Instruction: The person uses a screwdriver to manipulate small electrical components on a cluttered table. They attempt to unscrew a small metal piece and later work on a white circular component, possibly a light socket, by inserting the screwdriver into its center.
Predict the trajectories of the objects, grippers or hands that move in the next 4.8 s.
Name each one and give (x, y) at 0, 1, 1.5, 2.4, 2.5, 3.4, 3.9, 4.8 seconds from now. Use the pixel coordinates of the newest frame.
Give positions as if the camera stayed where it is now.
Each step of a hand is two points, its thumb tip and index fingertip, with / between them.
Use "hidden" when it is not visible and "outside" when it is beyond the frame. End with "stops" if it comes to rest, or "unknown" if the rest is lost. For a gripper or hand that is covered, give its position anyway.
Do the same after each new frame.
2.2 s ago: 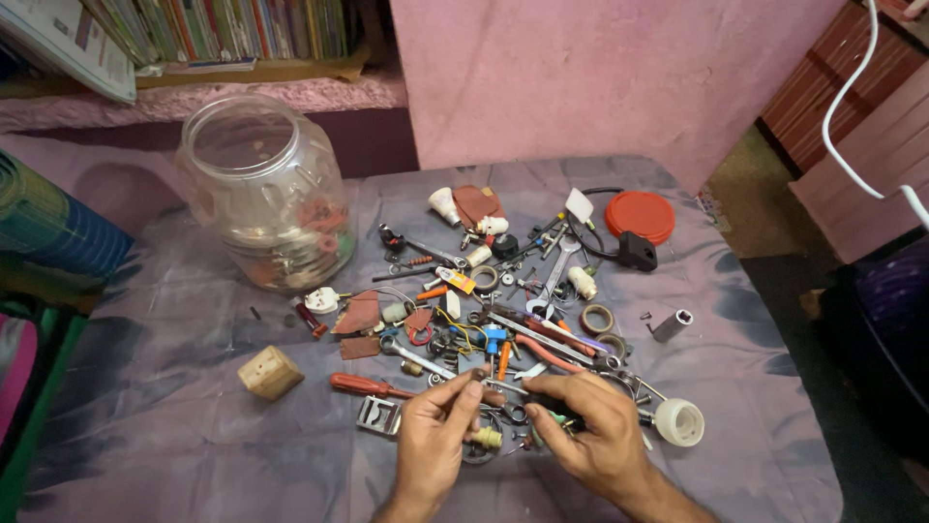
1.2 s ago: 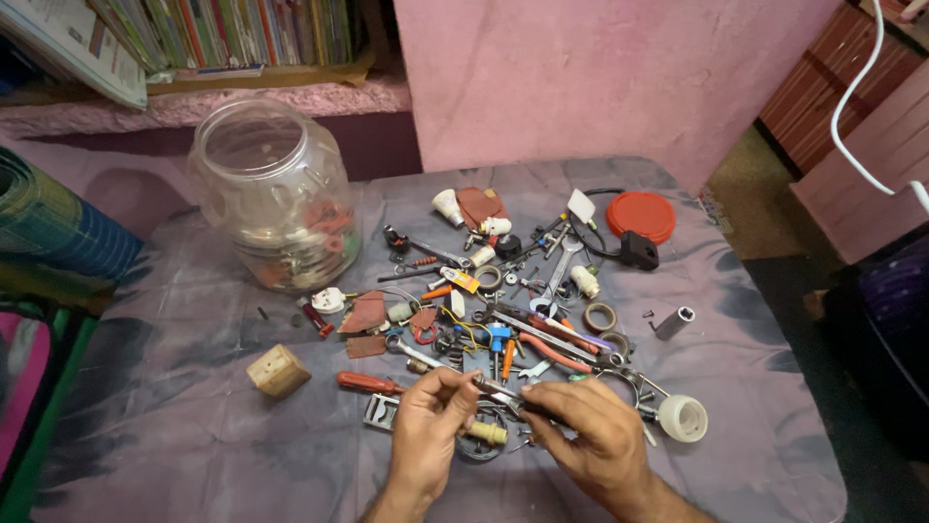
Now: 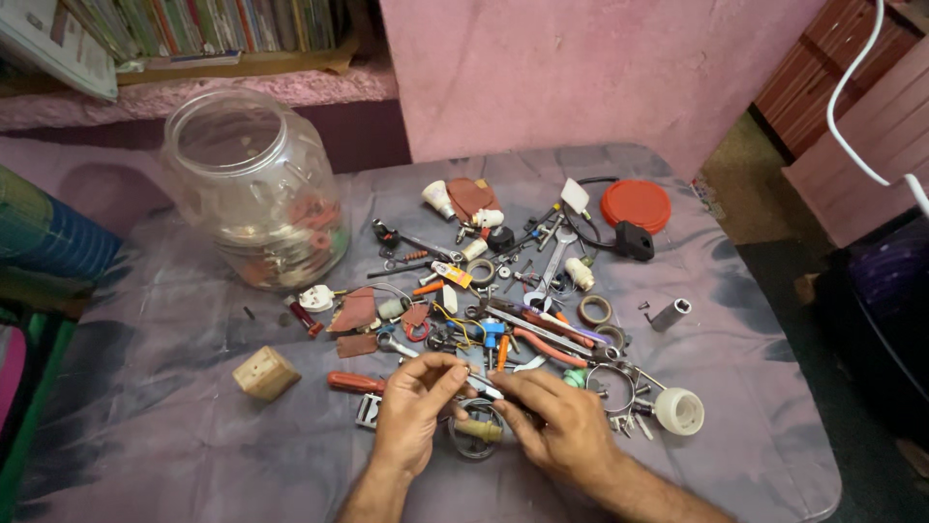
black-handled screwdriver: (520, 405) (523, 397) (525, 393) (559, 395) (563, 397) (566, 417) (560, 417) (534, 408)
hinged flat metal strip: (464, 372) (463, 369) (467, 370) (494, 373) (501, 374) (502, 390) stops
left hand: (457, 372)/(460, 367) (461, 364)/(466, 364) (462, 366)/(466, 365) (493, 388)/(493, 366) (499, 392)/(498, 373) (498, 400)/(508, 387) (499, 402)/(504, 390) (498, 401)/(504, 408)
right hand: (499, 406)/(496, 378) (503, 402)/(498, 377) (507, 397)/(493, 385) (537, 400)/(534, 387) (542, 404)/(539, 389) (539, 416)/(542, 387) (539, 421)/(547, 397) (541, 419)/(541, 397)

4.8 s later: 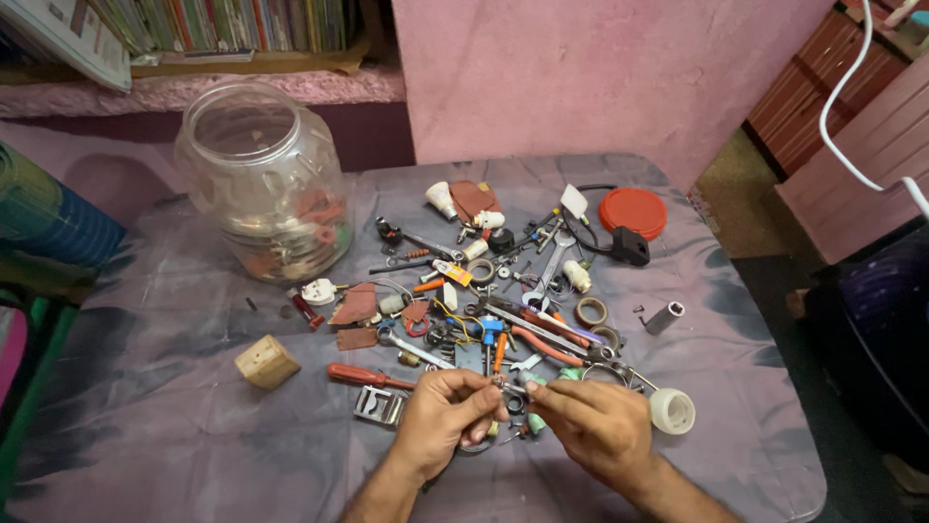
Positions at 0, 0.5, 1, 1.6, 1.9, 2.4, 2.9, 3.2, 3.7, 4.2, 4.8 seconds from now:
black-handled screwdriver: (528, 397) (536, 400) (562, 402) (563, 410) (569, 402) (564, 376) (584, 346) (578, 353) (581, 349) (586, 318) (577, 311)
hinged flat metal strip: (496, 384) (492, 384) (510, 386) (525, 408) (505, 400) (504, 392) (517, 376) (517, 379) (518, 377) (512, 366) (495, 336)
left hand: (493, 391)/(498, 398) (490, 388)/(493, 399) (508, 394)/(512, 379) (527, 422)/(524, 395) (515, 407)/(508, 381) (517, 401)/(503, 354) (493, 425)/(497, 410) (495, 421)/(502, 416) (486, 424)/(501, 417) (463, 428)/(478, 405) (424, 379)/(437, 384)
right hand: (535, 408)/(536, 386) (532, 411)/(530, 386) (536, 411)/(537, 374) (546, 417)/(547, 394) (553, 412)/(548, 390) (534, 376)/(525, 371) (556, 347)/(543, 358) (549, 350)/(540, 360) (554, 342)/(548, 359) (555, 313)/(550, 319) (554, 307)/(545, 311)

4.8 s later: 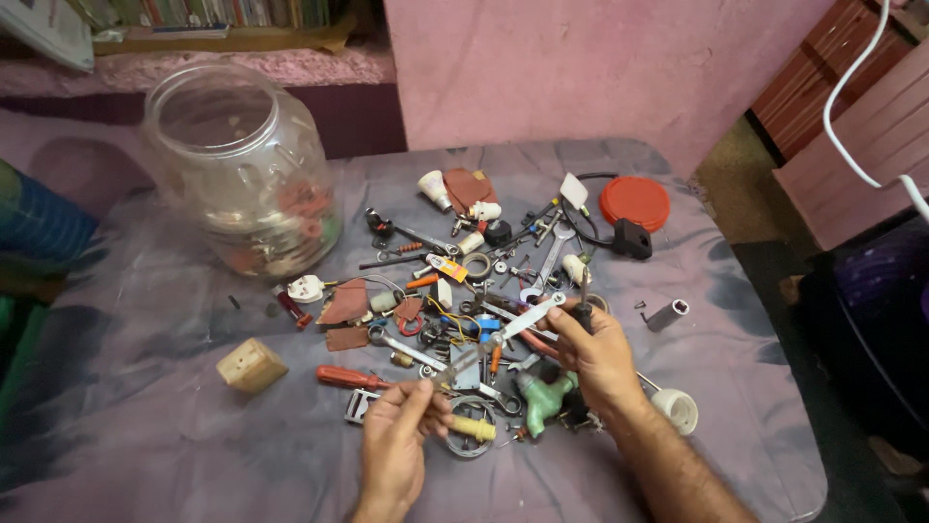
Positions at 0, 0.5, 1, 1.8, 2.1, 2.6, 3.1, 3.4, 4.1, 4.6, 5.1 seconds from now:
black-handled screwdriver: (582, 314) (574, 325) (572, 330) (575, 321) (579, 328) (578, 326) (573, 333) (571, 336) (561, 342) (562, 342) (545, 336)
hinged flat metal strip: (495, 340) (473, 316) (471, 324) (466, 311) (473, 327) (474, 323) (347, 292) (94, 54) hidden hidden hidden
left hand: (421, 387)/(434, 391) (392, 307)/(401, 305) (413, 323)/(414, 318) (406, 321)/(403, 325) (419, 324)/(416, 326) (418, 325)/(421, 316) (307, 291)/(296, 281) outside (190, 137)/(192, 123) (212, 117)/(204, 112) (394, 319)/(386, 308)
right hand: (557, 310)/(548, 313) (546, 327)/(537, 324) (551, 328)/(541, 342) (563, 320)/(551, 311) (553, 324)/(550, 320) (552, 325)/(547, 323) (547, 327)/(543, 320) (543, 329)/(540, 322) (537, 339)/(534, 332) (537, 338)/(534, 333) (552, 334)/(538, 322)

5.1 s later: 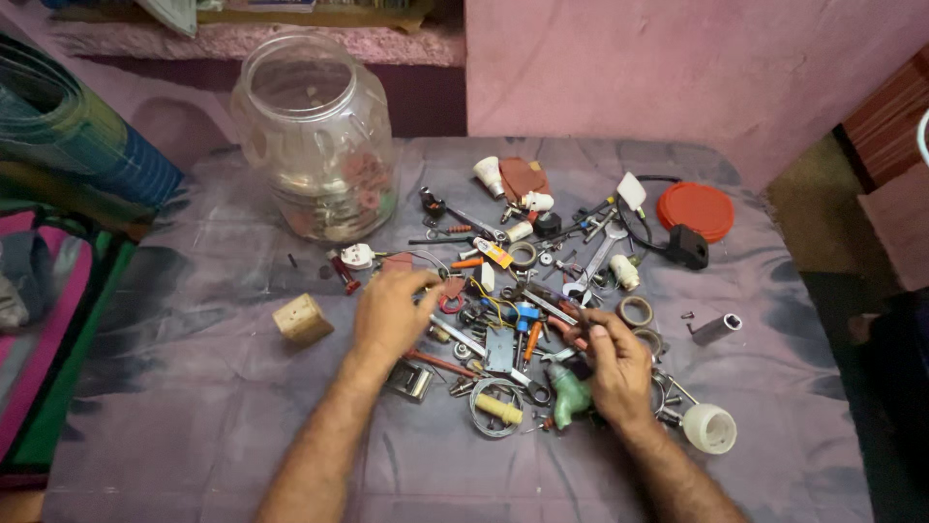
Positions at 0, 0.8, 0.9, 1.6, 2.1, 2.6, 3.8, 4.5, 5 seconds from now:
black-handled screwdriver: (586, 328) (603, 341) (605, 340) (605, 338) (600, 337) (598, 342) (578, 345) (573, 348) (597, 335)
orange and white glue tube: (493, 253) (493, 253) (493, 253) (507, 261) (466, 235) hidden hidden hidden hidden
left hand: (441, 289)/(435, 279) (495, 291)/(485, 253) (489, 292)/(476, 254) (498, 260)/(503, 247) (463, 223)/(463, 223) (313, 78)/(287, 43) (707, 495)/(744, 456) unknown
right hand: (593, 327)/(580, 314) (582, 328)/(587, 313) (583, 329)/(589, 313) (584, 325)/(589, 311) (575, 327)/(582, 313) (575, 330)/(585, 315) (559, 339)/(564, 319) (552, 345)/(557, 325) (594, 326)/(598, 316)

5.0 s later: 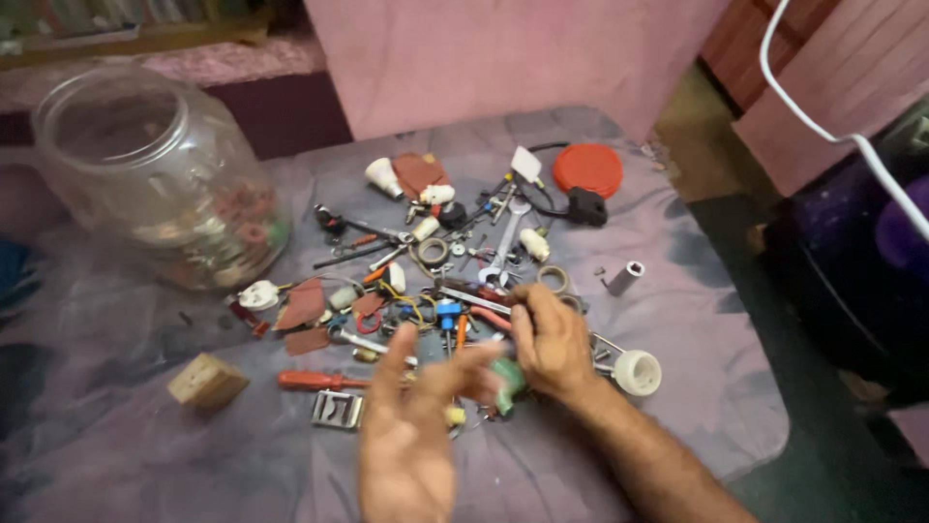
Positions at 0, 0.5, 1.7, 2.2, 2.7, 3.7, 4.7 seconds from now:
black-handled screwdriver: (520, 315) (701, 335) (454, 383) (503, 338) (502, 339) (506, 338) (519, 344)
translucent white bulb dome: (636, 372) (653, 365) (429, 335) (446, 335) (446, 336) (449, 338) (350, 302)
left hand: (437, 460)/(421, 347) (460, 381)/(444, 354) (400, 328)/(428, 302) (442, 355)/(428, 305) (442, 352)/(436, 303) (441, 350)/(434, 305) (362, 316)/(307, 287)
right hand: (515, 307)/(517, 296) (653, 351)/(676, 309) (439, 393)/(430, 335) (464, 352)/(474, 326) (464, 353)/(473, 329) (466, 348)/(471, 337) (481, 346)/(478, 300)

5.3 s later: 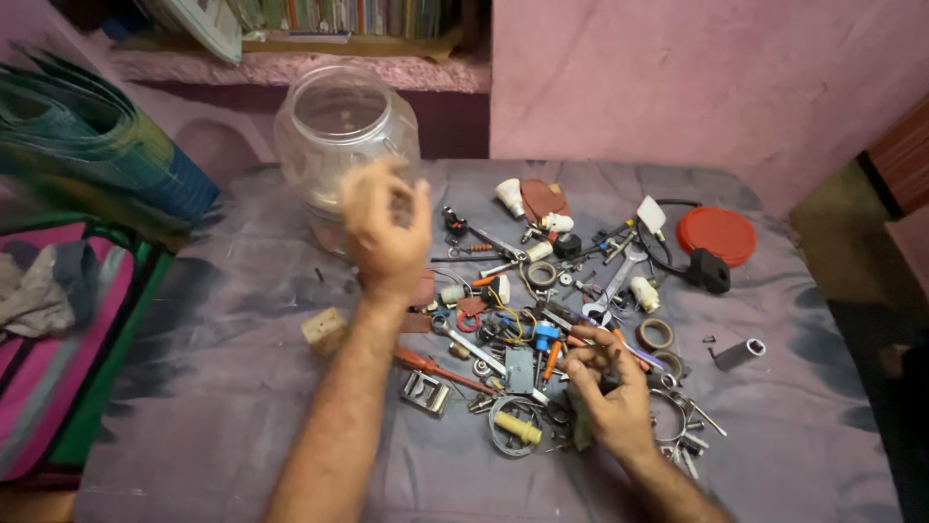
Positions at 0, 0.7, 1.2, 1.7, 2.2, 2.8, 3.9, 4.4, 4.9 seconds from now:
black-handled screwdriver: (611, 375) (597, 374) (598, 365) (582, 384) (587, 384) (575, 387) (600, 368) (617, 394) (610, 411)
white LED bulb base: (509, 196) (520, 189) (529, 227) (539, 358) (545, 364) (533, 372) (523, 372) (517, 381) (528, 388)
left hand: (424, 189)/(404, 183) (530, 207)/(514, 179) (534, 252)/(520, 215) (527, 375)/(534, 329) (527, 380)/(539, 333) (524, 374)/(533, 344) (539, 397)/(527, 342) (539, 402)/(525, 347) (548, 406)/(533, 359)
right hand: (571, 364)/(576, 333) (566, 365)/(582, 324) (571, 361)/(581, 328) (551, 373)/(557, 343) (549, 378)/(554, 357) (545, 382)/(547, 371) (593, 359)/(586, 327) (593, 387)/(585, 346) (561, 397)/(564, 382)

